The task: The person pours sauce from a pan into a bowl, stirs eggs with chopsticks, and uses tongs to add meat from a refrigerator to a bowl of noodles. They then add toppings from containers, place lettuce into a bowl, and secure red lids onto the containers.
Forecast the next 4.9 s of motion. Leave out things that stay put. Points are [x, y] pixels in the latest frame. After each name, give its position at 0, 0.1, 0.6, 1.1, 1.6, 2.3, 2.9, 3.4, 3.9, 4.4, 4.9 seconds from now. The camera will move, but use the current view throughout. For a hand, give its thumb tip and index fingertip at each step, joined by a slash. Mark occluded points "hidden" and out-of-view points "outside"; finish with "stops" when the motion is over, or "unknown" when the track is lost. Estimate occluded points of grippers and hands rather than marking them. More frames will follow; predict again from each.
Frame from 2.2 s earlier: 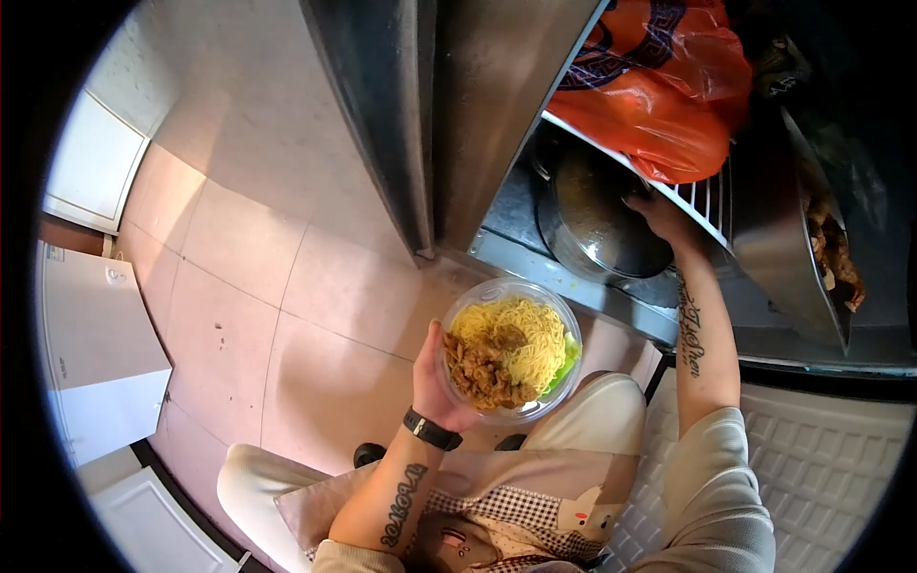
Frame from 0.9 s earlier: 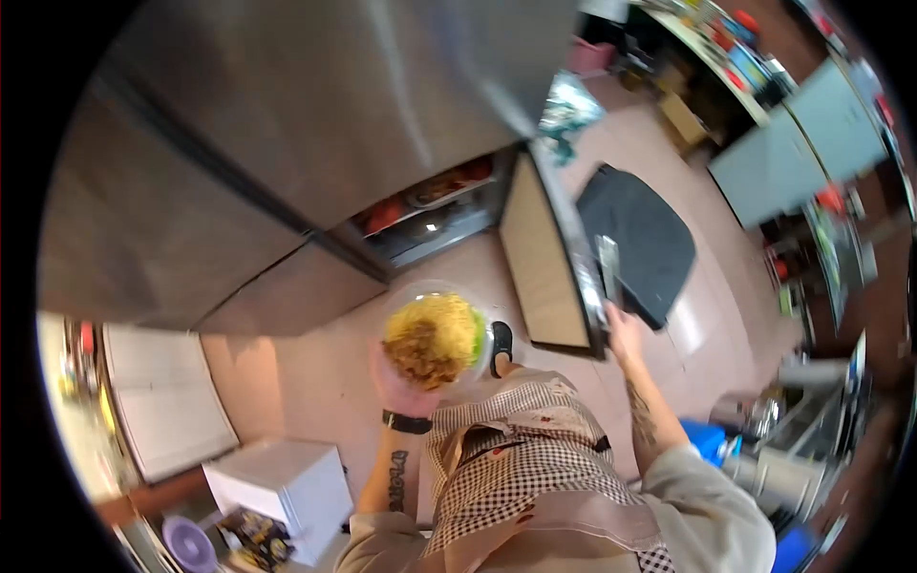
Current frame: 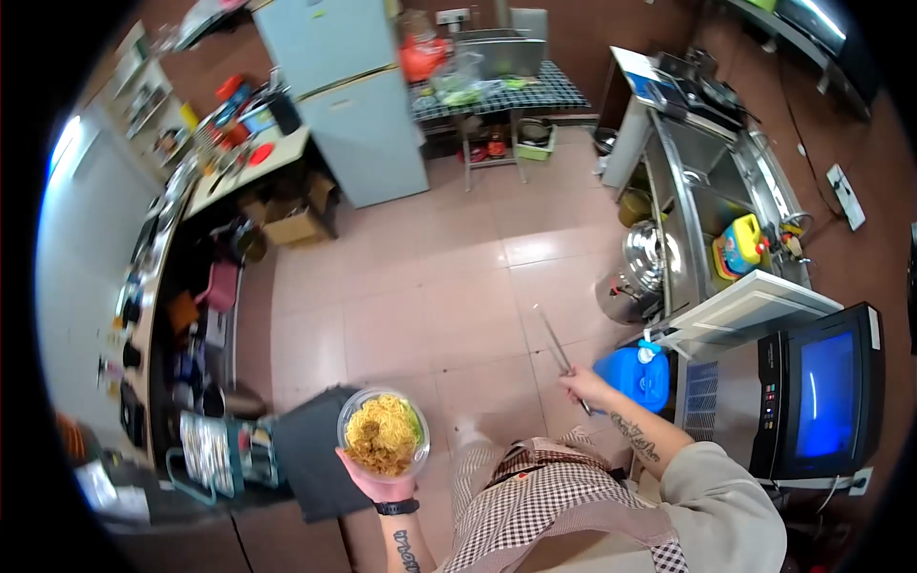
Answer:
clear bowl of noodles and meat: [383, 434] [425, 337] [501, 119] [491, 63] [457, 42] [379, 68] [213, 159] [142, 221] [115, 250] [103, 281] [97, 294]
flat-tipped metal tongs: [560, 355] [602, 300] hidden hidden hidden hidden hidden hidden hidden hidden hidden
blue seasoning canister: hidden hidden hidden hidden hidden hidden [108, 259] [108, 259] [108, 259] [106, 264] [89, 274]
left hand: [339, 450]/[362, 418] [378, 343]/[409, 317] [467, 106]/[491, 109] [466, 56]/[482, 59] [436, 36]/[448, 40] [363, 75]/[366, 71] [200, 172]/[206, 165] [132, 234]/[138, 227] [107, 265]/[112, 254] [99, 297]/[100, 289] [96, 310]/[95, 300]
right hand: [556, 380]/[559, 378] [600, 315]/[600, 316] [668, 173]/[662, 180] [582, 156]/[581, 170] [538, 91]/[540, 96] [425, 74]/[425, 80] [265, 136]/[266, 141] [158, 188]/[160, 192] [117, 218]/[116, 216] [105, 263]/[100, 261] [88, 275]/[83, 285]

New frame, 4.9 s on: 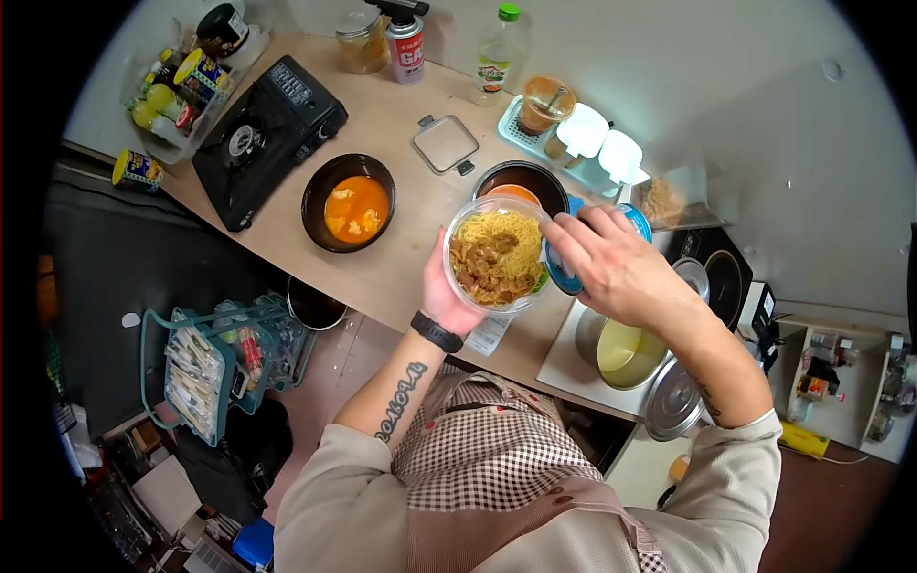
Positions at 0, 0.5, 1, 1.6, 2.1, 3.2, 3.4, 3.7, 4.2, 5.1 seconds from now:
clear bowl of noodles and meat: [499, 254] [488, 245] [488, 245] [520, 255] [488, 262] [408, 290] [408, 291] [414, 291] [421, 293] [409, 286]
blue seasoning canister: [599, 246] [572, 203] [586, 213] [637, 259] stops
clear container of fried topping: [676, 199] [676, 199] [676, 199] [676, 199] [676, 199] [498, 309] [486, 318] [478, 314] [478, 309] [696, 198]
left hand: [442, 228]/[496, 217] [421, 215]/[475, 201] [416, 214]/[473, 198] [450, 220]/[510, 219] [427, 238]/[479, 231] [350, 284]/[386, 267] [349, 284]/[386, 267] [358, 283]/[391, 268] [362, 282]/[399, 268] [360, 278]/[391, 265]
right hand: [581, 271]/[553, 222] [541, 225]/[502, 182] [557, 234]/[511, 185] [632, 296]/[664, 206] [653, 276]/[693, 237] [478, 343]/[469, 239] [466, 353]/[448, 252] [456, 355]/[432, 258] [456, 353]/[433, 258] [727, 228]/[781, 158]

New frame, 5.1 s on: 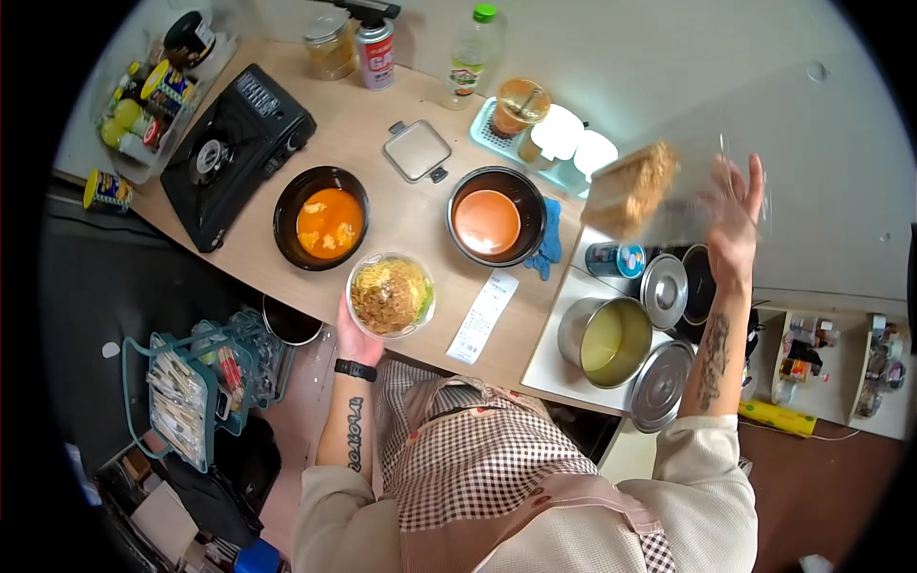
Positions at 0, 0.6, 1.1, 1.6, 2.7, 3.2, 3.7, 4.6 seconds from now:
left hand: [341, 290]/[371, 275] [307, 354]/[318, 347] [369, 447]/[366, 439] [403, 565]/[408, 554] outside outside outside outside
right hand: [699, 223]/[747, 155] [696, 236]/[736, 222] [428, 547]/[426, 531] [321, 571]/[322, 564] outside outside outside outside

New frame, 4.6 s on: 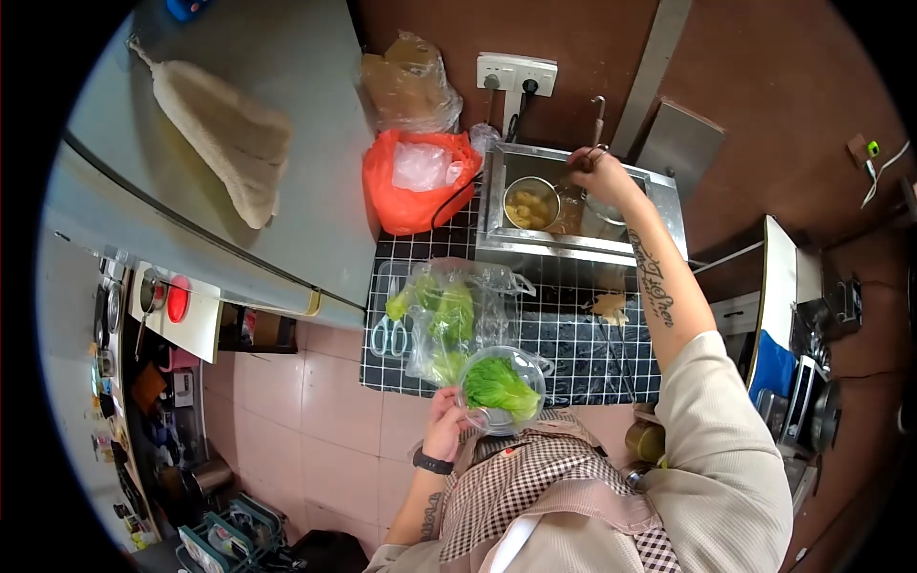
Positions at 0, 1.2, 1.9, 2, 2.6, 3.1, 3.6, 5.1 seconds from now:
clear bowl with lettuce: [502, 388] [505, 317] [551, 235] [560, 229] [596, 232] [600, 231] [589, 231] [462, 346]
metal strainer basket with wooden handle: [532, 205] [572, 188] [553, 166] [555, 154] [592, 120] [615, 95] [646, 86] [527, 212]
left hand: [463, 407]/[459, 388] [468, 342]/[473, 313] [509, 244]/[520, 230] [516, 235]/[530, 222] [536, 237]/[552, 214] [542, 241]/[564, 208] [520, 240]/[559, 210] [410, 370]/[432, 339]
right hand: [574, 172]/[575, 168] [612, 256]/[609, 247] [618, 296]/[621, 287] [621, 296]/[624, 285] [653, 297]/[656, 289] [668, 288]/[676, 280] [679, 287]/[688, 283] [551, 116]/[555, 116]

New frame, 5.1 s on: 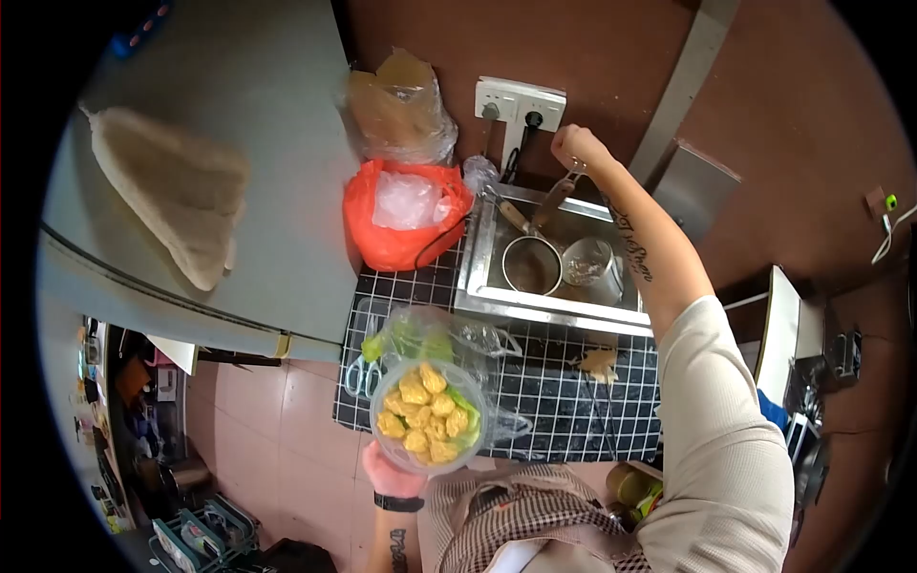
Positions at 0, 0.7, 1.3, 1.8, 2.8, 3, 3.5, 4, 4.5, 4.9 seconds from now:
clear bowl with lettuce: [428, 415] [434, 413] [445, 399] [472, 403] [474, 418] [475, 419] [484, 416] [491, 362] [489, 369] [480, 374]
long thin metal tongs: [603, 420] [603, 420] [603, 420] [607, 416] hidden hidden [584, 249] [560, 337] [577, 263] [589, 258]
round yellow fish ball: hidden hidden hidden hidden [562, 268] [561, 265] [558, 260] [495, 351] [500, 380] [489, 385]
left hand: [372, 438]/[398, 404] [375, 431]/[404, 395] [381, 404]/[416, 379] [410, 401]/[446, 381] [415, 423]/[450, 405] [416, 424]/[450, 405] [424, 421]/[456, 404] [435, 369]/[466, 353] [432, 378]/[466, 360] [423, 383]/[455, 363]
right hand: [552, 157]/[557, 157] [511, 124]/[529, 132] [617, 408]/[628, 407] [622, 450]/[628, 441] [584, 248]/[585, 249] [588, 260]/[588, 259] [619, 231]/[618, 230] [643, 336]/[625, 323] [598, 246]/[601, 244] [625, 246]/[627, 245]

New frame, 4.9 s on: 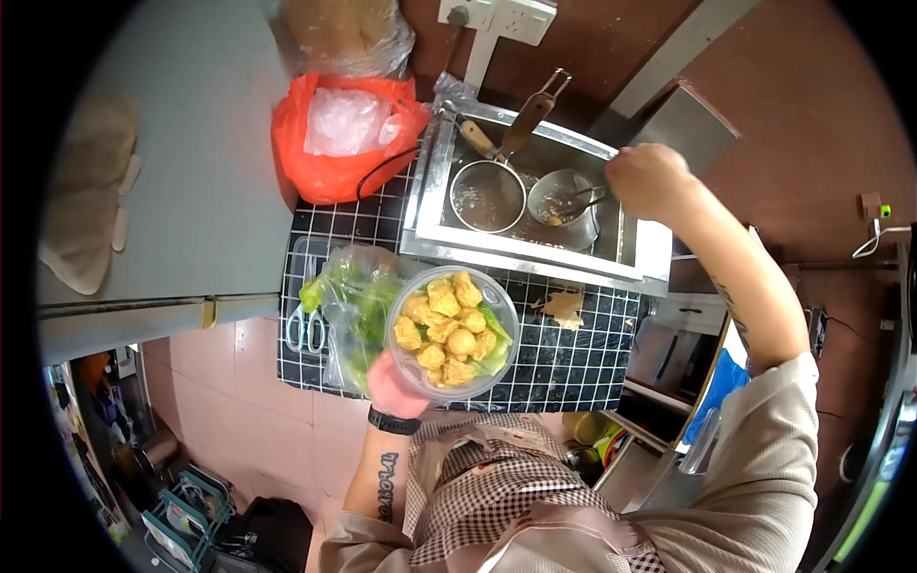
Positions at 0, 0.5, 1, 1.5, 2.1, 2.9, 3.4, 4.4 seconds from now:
clear bowl with lettuce: [451, 332] [453, 349] [454, 359] [358, 391] [126, 432] hidden hidden hidden
long thin metal tongs: [585, 198] [581, 197] [590, 195] [478, 409] [125, 427] hidden hidden hidden
round yellow fish ball: [460, 342] [460, 357] [458, 366] [371, 388] [133, 427] hidden hidden hidden
round yellow fish ball: [555, 219] [580, 219] [605, 219] [306, 564] [92, 457] hidden hidden hidden
left hand: [384, 348]/[419, 318] [390, 372]/[417, 333] [394, 388]/[419, 340] [299, 426]/[323, 383] [124, 458]/[124, 432] unknown
right hand: [631, 190]/[631, 190] [604, 181]/[600, 177] [619, 167]/[612, 163] [613, 394]/[584, 381] [132, 427]/[124, 418] unknown

